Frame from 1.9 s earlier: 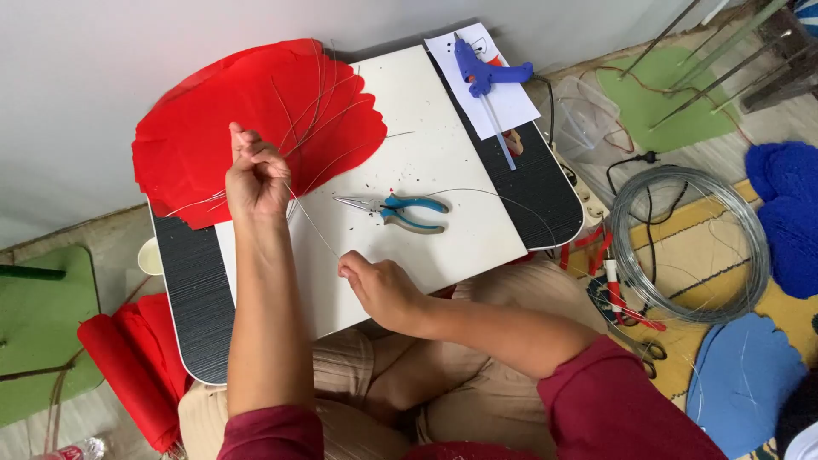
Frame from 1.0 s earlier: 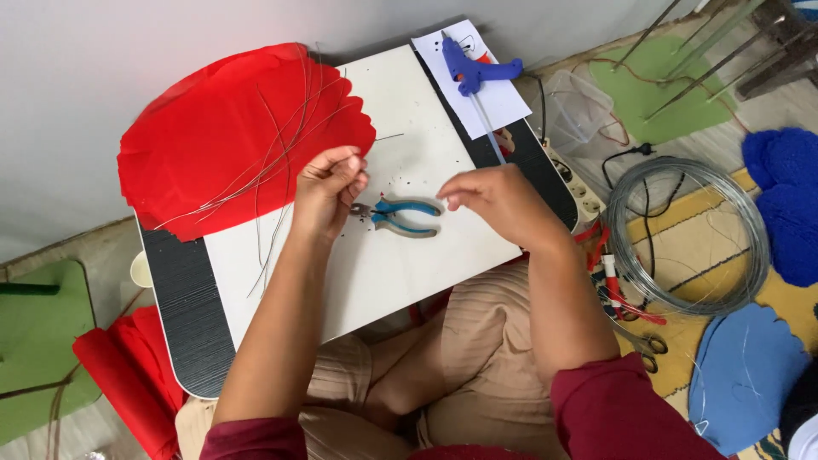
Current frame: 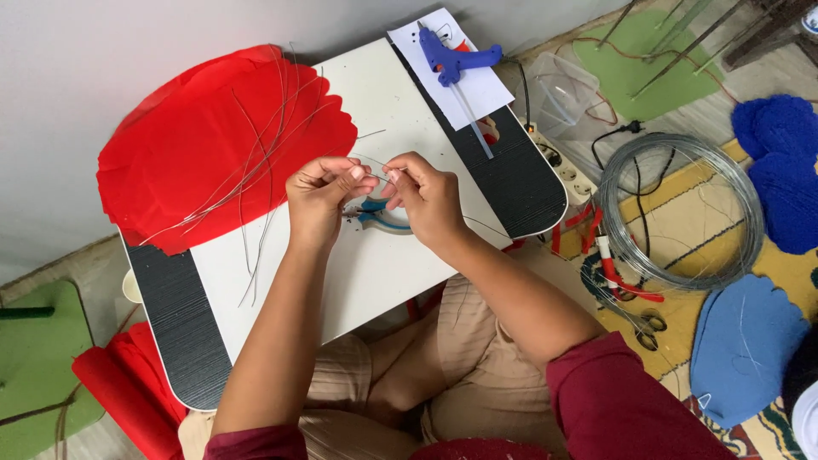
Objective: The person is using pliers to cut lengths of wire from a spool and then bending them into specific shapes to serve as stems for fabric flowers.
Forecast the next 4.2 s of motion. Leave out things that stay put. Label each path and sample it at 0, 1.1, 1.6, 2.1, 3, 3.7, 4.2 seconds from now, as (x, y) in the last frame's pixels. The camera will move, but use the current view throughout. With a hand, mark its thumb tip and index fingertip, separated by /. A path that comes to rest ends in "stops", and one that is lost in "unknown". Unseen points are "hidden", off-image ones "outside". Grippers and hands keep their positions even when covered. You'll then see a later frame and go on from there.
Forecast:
long wire strand from coil: (428, 202) (425, 205) (414, 206) (409, 212) (405, 213) stops
thin cut wire length: (378, 175) (371, 176) (358, 183) (351, 182) (359, 185) stops
left hand: (358, 168)/(353, 161) (353, 165)/(349, 162) (332, 166)/(323, 161) (326, 164)/(317, 157) (337, 164)/(328, 154) (326, 162)/(323, 158) (329, 162)/(322, 156)
right hand: (395, 171)/(384, 171) (388, 175)/(379, 180) (380, 190)/(353, 171) (381, 191)/(352, 185) (369, 188)/(356, 187) (380, 184)/(371, 195) (378, 184)/(367, 197)

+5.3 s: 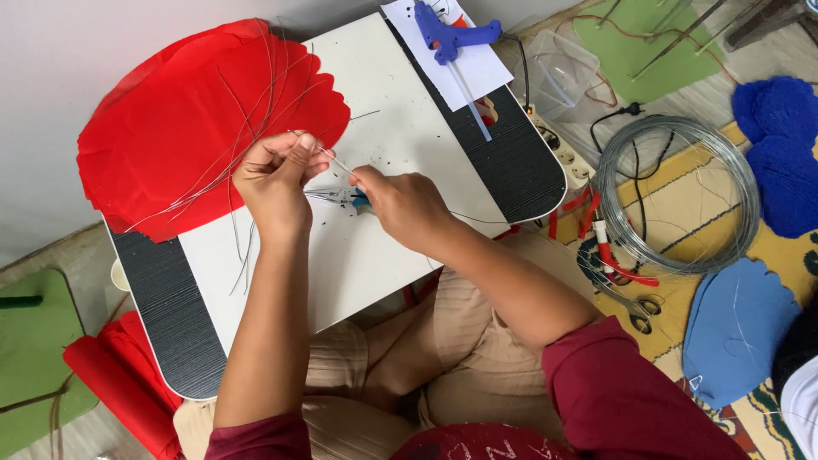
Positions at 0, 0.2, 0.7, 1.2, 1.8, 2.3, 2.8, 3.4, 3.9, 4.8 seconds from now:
blue-handled needle-nose pliers: (359, 198) (359, 198) (359, 198) (359, 198) (359, 198) (359, 198) (359, 198) (359, 198) (374, 196) (442, 181)
long wire strand from coil: (383, 195) (378, 193) (388, 177) (402, 149) (384, 183) (418, 224) (418, 200) (416, 212) (412, 142) (416, 112)
thin cut wire length: (340, 165) (333, 166) (324, 158) (323, 120) (257, 139) (322, 286) (312, 270) (305, 269) (273, 268) (284, 255)
left hand: (302, 134)/(298, 134) (282, 130)/(280, 131) (226, 129)/(228, 128) (281, 129)/(265, 99) (261, 136)/(280, 152) (408, 229)/(414, 242) (396, 207)/(402, 208) (393, 219)/(400, 219) (343, 185)/(348, 181) (342, 167)/(344, 167)
right hand: (365, 180)/(355, 177) (367, 185)/(358, 183) (412, 185)/(394, 186) (414, 153)/(404, 172) (402, 190)/(397, 210) (432, 226)/(445, 243) (429, 190)/(430, 207) (423, 208)/(427, 218) (389, 230)/(384, 208) (452, 187)/(449, 203)

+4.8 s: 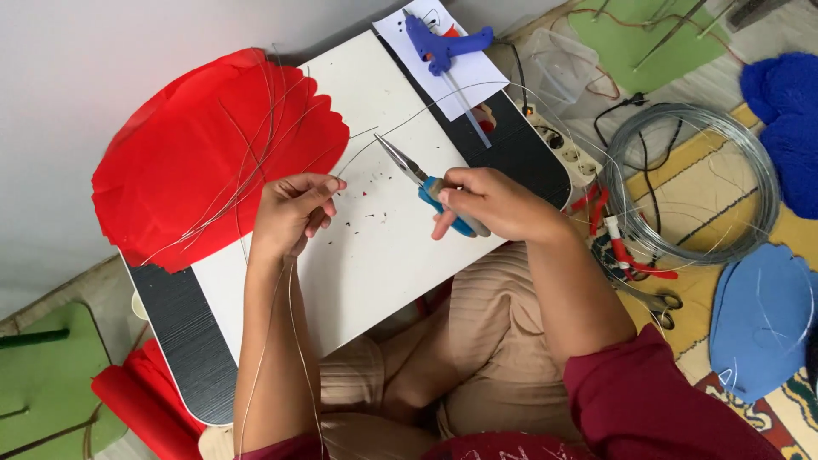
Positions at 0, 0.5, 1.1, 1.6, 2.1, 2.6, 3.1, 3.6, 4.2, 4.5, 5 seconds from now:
blue-handled needle-nose pliers: (432, 190) (417, 194) (402, 196) (399, 199) (397, 195) (392, 194) (387, 193) (388, 194) (389, 185) (386, 182) (389, 175)
long wire strand from coil: (403, 123) (400, 140) (409, 153) (410, 149) (409, 148) (406, 148) (404, 144) (407, 143) (408, 136) (407, 140) (413, 133)
thin cut wire length: (284, 275) (289, 278) (298, 280) stops
left hand: (334, 183)/(336, 183) (348, 193)/(351, 189) (360, 199)/(365, 197) (358, 200)/(362, 198) (358, 200)/(361, 198) (357, 198)/(360, 196) (354, 195)/(357, 194) (356, 192)/(359, 194) (356, 189)/(359, 191) (354, 184)/(357, 184) (354, 183)/(358, 183)
right hand: (443, 195)/(442, 211) (427, 197)/(423, 213) (414, 197)/(403, 211) (408, 203)/(398, 217) (410, 195)/(403, 210) (405, 192)/(404, 207) (402, 202)/(402, 213) (397, 202)/(395, 175) (378, 206)/(389, 181) (379, 206)/(379, 198) (394, 191)/(395, 171)

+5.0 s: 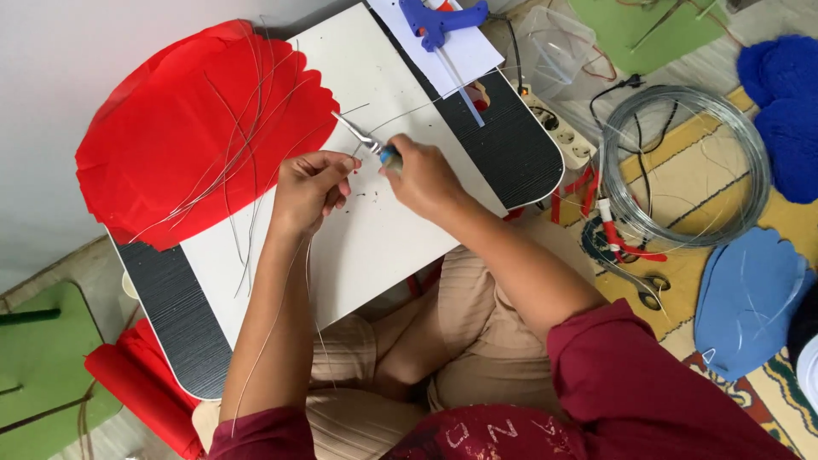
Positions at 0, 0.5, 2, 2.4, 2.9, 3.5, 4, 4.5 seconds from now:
blue-handled needle-nose pliers: (383, 152) (368, 190) (353, 209) stops
long wire strand from coil: (409, 112) (409, 112) (476, 136) (443, 174) (453, 172) (472, 172) (480, 162) (458, 143)
thin cut wire length: (297, 262) (277, 260) (274, 258) (283, 258) (331, 219) hidden hidden (325, 123)
thin cut wire length: (308, 268) (298, 260) (297, 238) (291, 251) (330, 219) (272, 169) (225, 129) (237, 118)
left hand: (348, 164)/(353, 163) (312, 148)/(319, 146) (306, 143)/(315, 144) (296, 136)/(309, 136) (323, 171)/(327, 161) (122, 5)/(142, 15) (226, 74)/(246, 72) (304, 142)/(310, 134)
right hand: (390, 172)/(391, 151) (374, 206)/(378, 179) (408, 131)/(410, 136) (347, 208)/(349, 200) (353, 191)/(363, 195) (372, 199)/(389, 199) (376, 184)/(383, 184) (355, 124)/(347, 119)

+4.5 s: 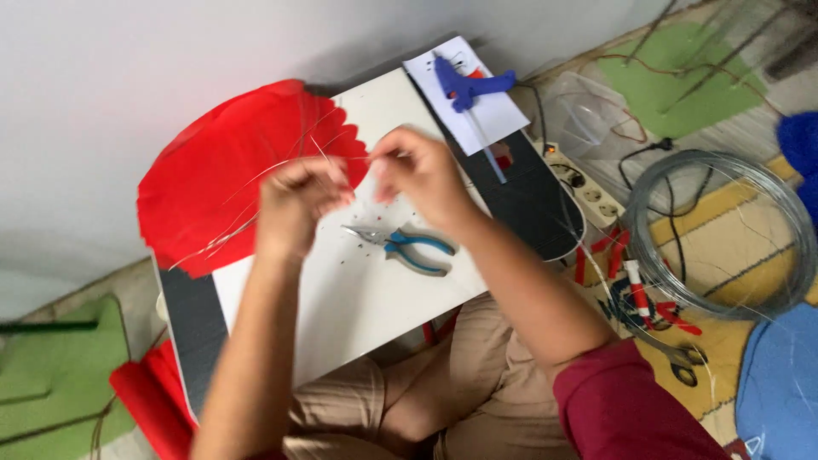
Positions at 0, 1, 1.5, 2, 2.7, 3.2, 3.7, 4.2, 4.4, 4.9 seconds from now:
long wire strand from coil: (473, 185) (461, 220) (455, 222) (448, 219) (434, 200) (434, 200) (438, 199) (438, 201) (437, 201) (429, 192)
thin cut wire length: (351, 160) (371, 243) (357, 257) (384, 255) (374, 257) (371, 259) (371, 259) (368, 261) (367, 261) (333, 199)
left hand: (331, 175)/(338, 169) (314, 187)/(321, 175) (349, 194)/(351, 182) (308, 177)/(308, 166) (303, 181)/(300, 171) (312, 185)/(306, 175) (319, 182)/(314, 173) (321, 183)/(316, 175) (322, 182)/(315, 173) (297, 167)/(292, 161)
right hand: (379, 162)/(372, 158) (359, 186)/(356, 188) (353, 197)/(353, 196) (343, 209)/(343, 209) (326, 194)/(325, 199) (331, 196)/(331, 202) (336, 194)/(338, 200) (337, 195)/(337, 200) (335, 195)/(335, 200) (327, 190)/(318, 189)

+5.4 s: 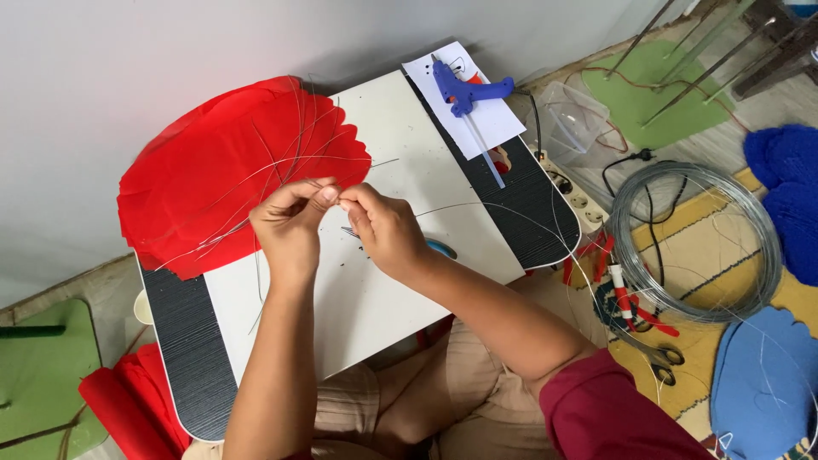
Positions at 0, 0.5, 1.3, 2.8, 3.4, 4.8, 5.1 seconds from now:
blue-handled needle-nose pliers: (406, 245) (406, 245) (406, 245) (406, 245) (406, 245) (409, 247) (448, 233)
long wire strand from coil: (441, 208) (435, 215) (445, 218) (407, 208) (408, 210) (427, 177) (419, 177)
thin cut wire length: (348, 207) (336, 205) (360, 197) (277, 217) (282, 216) (295, 302) (298, 325)
left hand: (333, 187)/(327, 190) (291, 175)/(292, 172) (359, 182)/(355, 195) (385, 202)/(385, 208) (396, 205)/(396, 210) (359, 207)/(364, 210) (356, 212)/(363, 211)
right hand: (348, 201)/(344, 205) (358, 210)/(348, 209) (379, 199)/(361, 207) (412, 207)/(389, 210) (416, 207)/(413, 225) (414, 255)/(424, 261) (460, 247)/(474, 256)

